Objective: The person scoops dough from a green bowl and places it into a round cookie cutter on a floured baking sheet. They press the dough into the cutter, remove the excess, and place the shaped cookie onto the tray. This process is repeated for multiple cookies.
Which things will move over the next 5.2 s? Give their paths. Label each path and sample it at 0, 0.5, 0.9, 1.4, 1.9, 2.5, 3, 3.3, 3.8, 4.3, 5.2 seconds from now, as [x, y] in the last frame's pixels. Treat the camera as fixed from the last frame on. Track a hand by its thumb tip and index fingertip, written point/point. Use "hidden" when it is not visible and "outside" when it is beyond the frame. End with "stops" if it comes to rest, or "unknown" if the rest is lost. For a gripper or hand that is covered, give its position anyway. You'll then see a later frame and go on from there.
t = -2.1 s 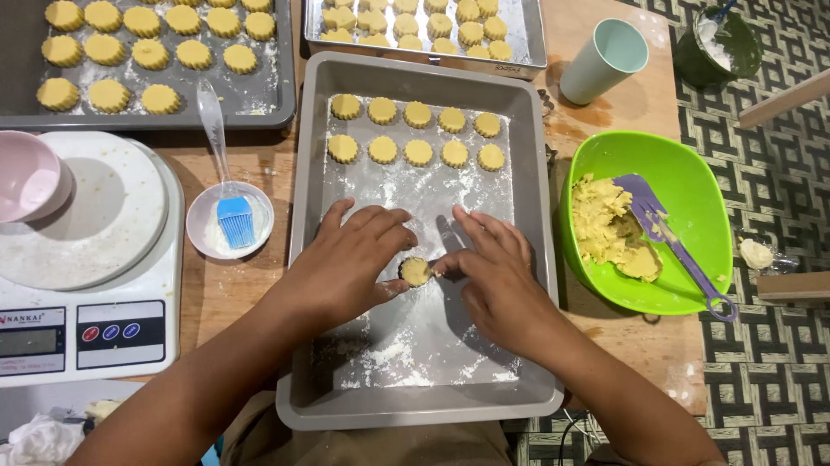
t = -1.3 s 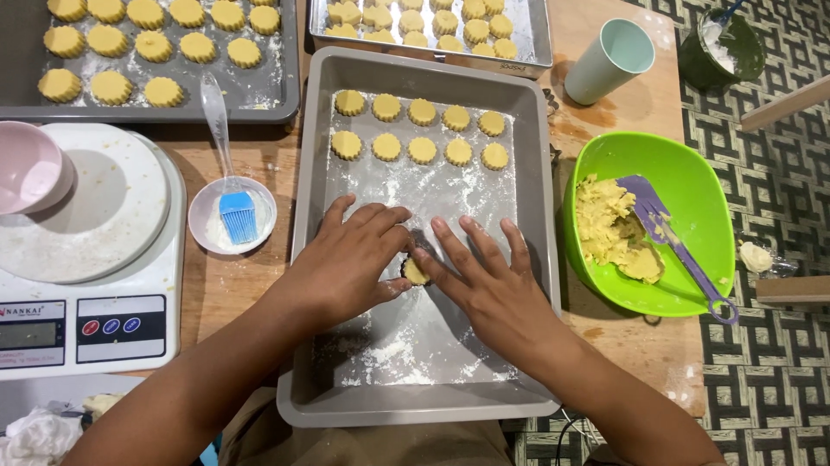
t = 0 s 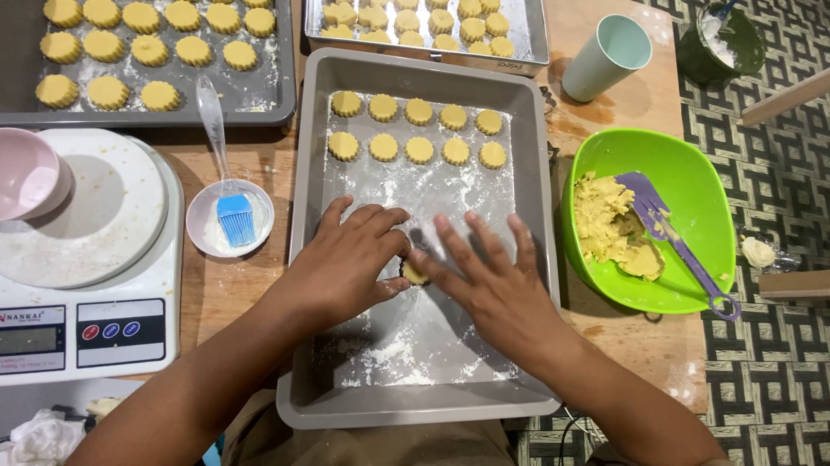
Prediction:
right hand: [474, 283]/[418, 257] [479, 284]/[420, 252] [478, 290]/[423, 257] [464, 296]/[420, 274] [643, 258]/[600, 226] [637, 248]/[591, 214] [605, 246]/[578, 252] [625, 257]/[588, 265] [495, 315]/[442, 275] [466, 310]/[407, 275] [471, 296]/[421, 267]

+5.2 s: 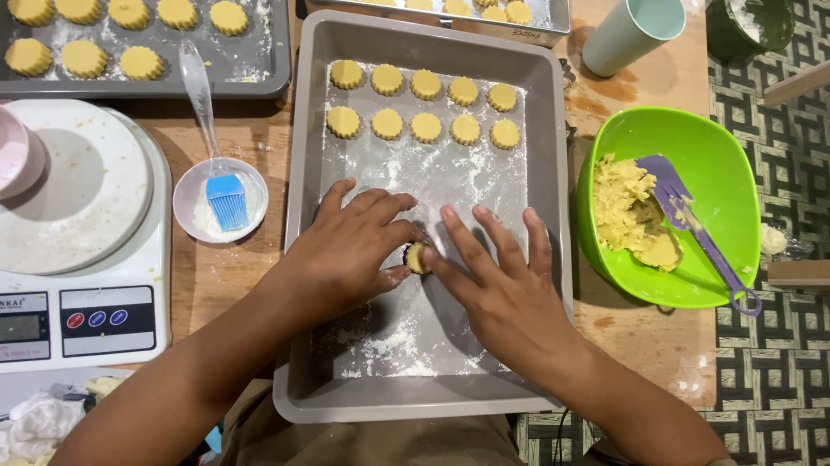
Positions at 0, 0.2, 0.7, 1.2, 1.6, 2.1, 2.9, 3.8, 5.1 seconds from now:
right hand: [478, 285]/[427, 254] [488, 309]/[418, 257] [504, 296]/[429, 237] [484, 282]/[427, 233] [491, 267]/[438, 226] [486, 265]/[436, 230] [493, 275]/[434, 233] [480, 281]/[425, 232] [479, 279]/[435, 246]

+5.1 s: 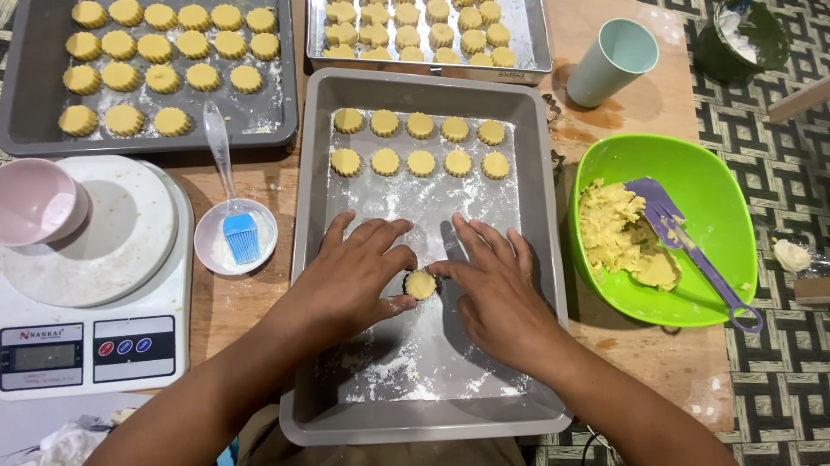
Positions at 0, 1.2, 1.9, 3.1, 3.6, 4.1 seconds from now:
round fluted cookie cutter filled with dough: [419, 283] [412, 285] [418, 283] [419, 282] [429, 279] [441, 275]
left hand: [411, 304]/[406, 267] [407, 301]/[400, 267] [405, 309]/[403, 267] [409, 318]/[418, 230] [438, 322]/[415, 215] [438, 322]/[438, 225]
right hand: [473, 302]/[429, 271] [465, 322]/[412, 287] [451, 322]/[419, 296] [434, 319]/[404, 288] [429, 329]/[412, 301] [460, 270]/[436, 226]

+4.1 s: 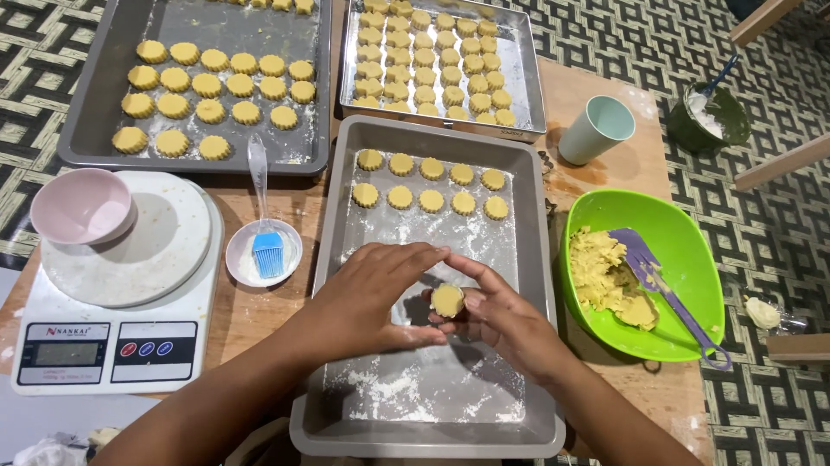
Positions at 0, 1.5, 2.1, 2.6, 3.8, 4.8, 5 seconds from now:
round fluted cookie cutter filled with dough: [447, 302] [432, 316] [422, 290] [421, 291] [417, 302] [428, 326] [436, 312]
left hand: [444, 343]/[448, 257] [427, 339]/[434, 301] [423, 318]/[418, 275] [420, 317]/[419, 276] [408, 333]/[413, 285] [414, 344]/[422, 313] [425, 348]/[432, 295]
right hand: [466, 297]/[444, 258] [456, 366]/[443, 264] [463, 327]/[463, 278] [465, 325]/[466, 269] [449, 319]/[433, 275] [432, 347]/[428, 313] [438, 338]/[441, 300]

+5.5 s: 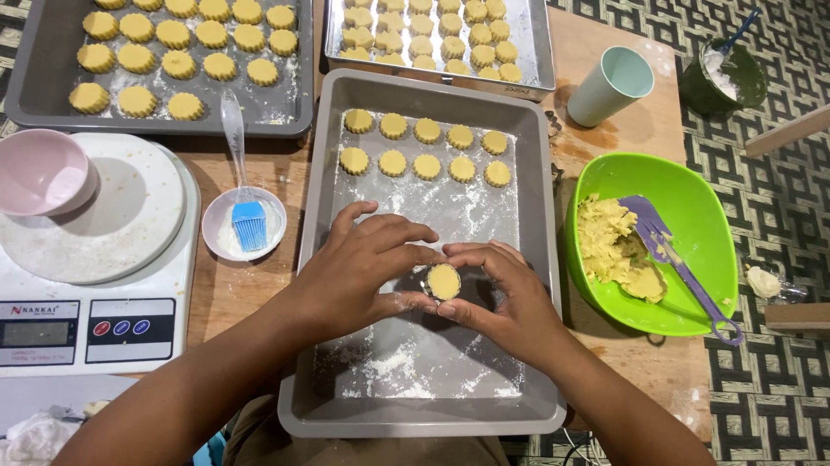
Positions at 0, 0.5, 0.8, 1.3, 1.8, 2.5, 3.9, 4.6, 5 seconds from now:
round fluted cookie cutter filled with dough: [444, 282] [448, 288] [443, 289] [436, 297] [438, 292] [438, 294] [440, 302] [438, 293] [439, 302]
left hand: [429, 306]/[443, 262] [430, 308]/[452, 267] [430, 311]/[450, 266] [428, 322]/[455, 273] [429, 316]/[458, 270] [428, 318]/[458, 274] [429, 322]/[463, 282] [430, 316]/[459, 271] [427, 315]/[460, 278]
right hand: [439, 310]/[447, 268] [470, 291]/[437, 272] [474, 287]/[436, 275] [468, 301]/[427, 281] [479, 278]/[437, 280] [481, 280]/[437, 287] [482, 286]/[433, 290] [485, 276]/[444, 275] [488, 283]/[439, 289]

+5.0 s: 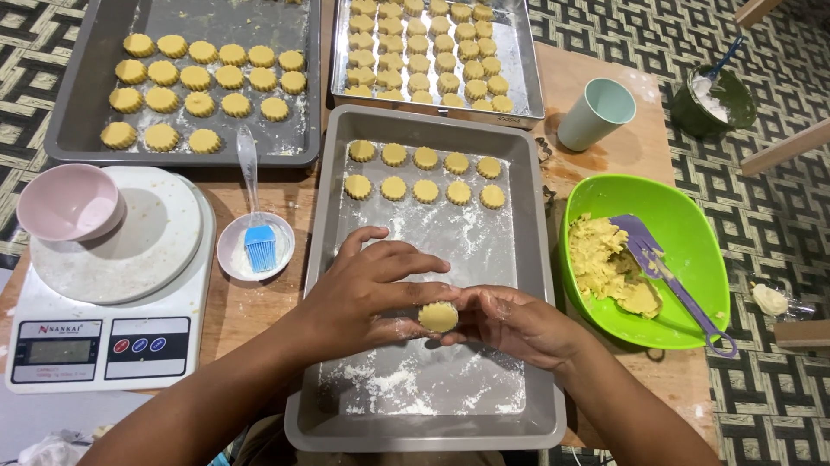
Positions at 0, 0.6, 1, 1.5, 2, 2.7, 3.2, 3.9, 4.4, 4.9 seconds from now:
left hand: [427, 330]/[456, 293] [430, 355]/[433, 296] [423, 358]/[432, 296] [425, 343]/[446, 294] [435, 337]/[433, 290] [434, 343]/[444, 289] [435, 348]/[446, 300] [427, 330]/[439, 295] [429, 334]/[433, 288] [431, 348]/[428, 296]
right hand: [483, 298]/[439, 305] [451, 329]/[448, 330] [455, 321]/[447, 328] [451, 321]/[446, 327] [467, 307]/[436, 301] [463, 310]/[427, 311] [456, 309]/[432, 324] [466, 306]/[434, 316] [463, 309]/[436, 313] [451, 323]/[438, 326]

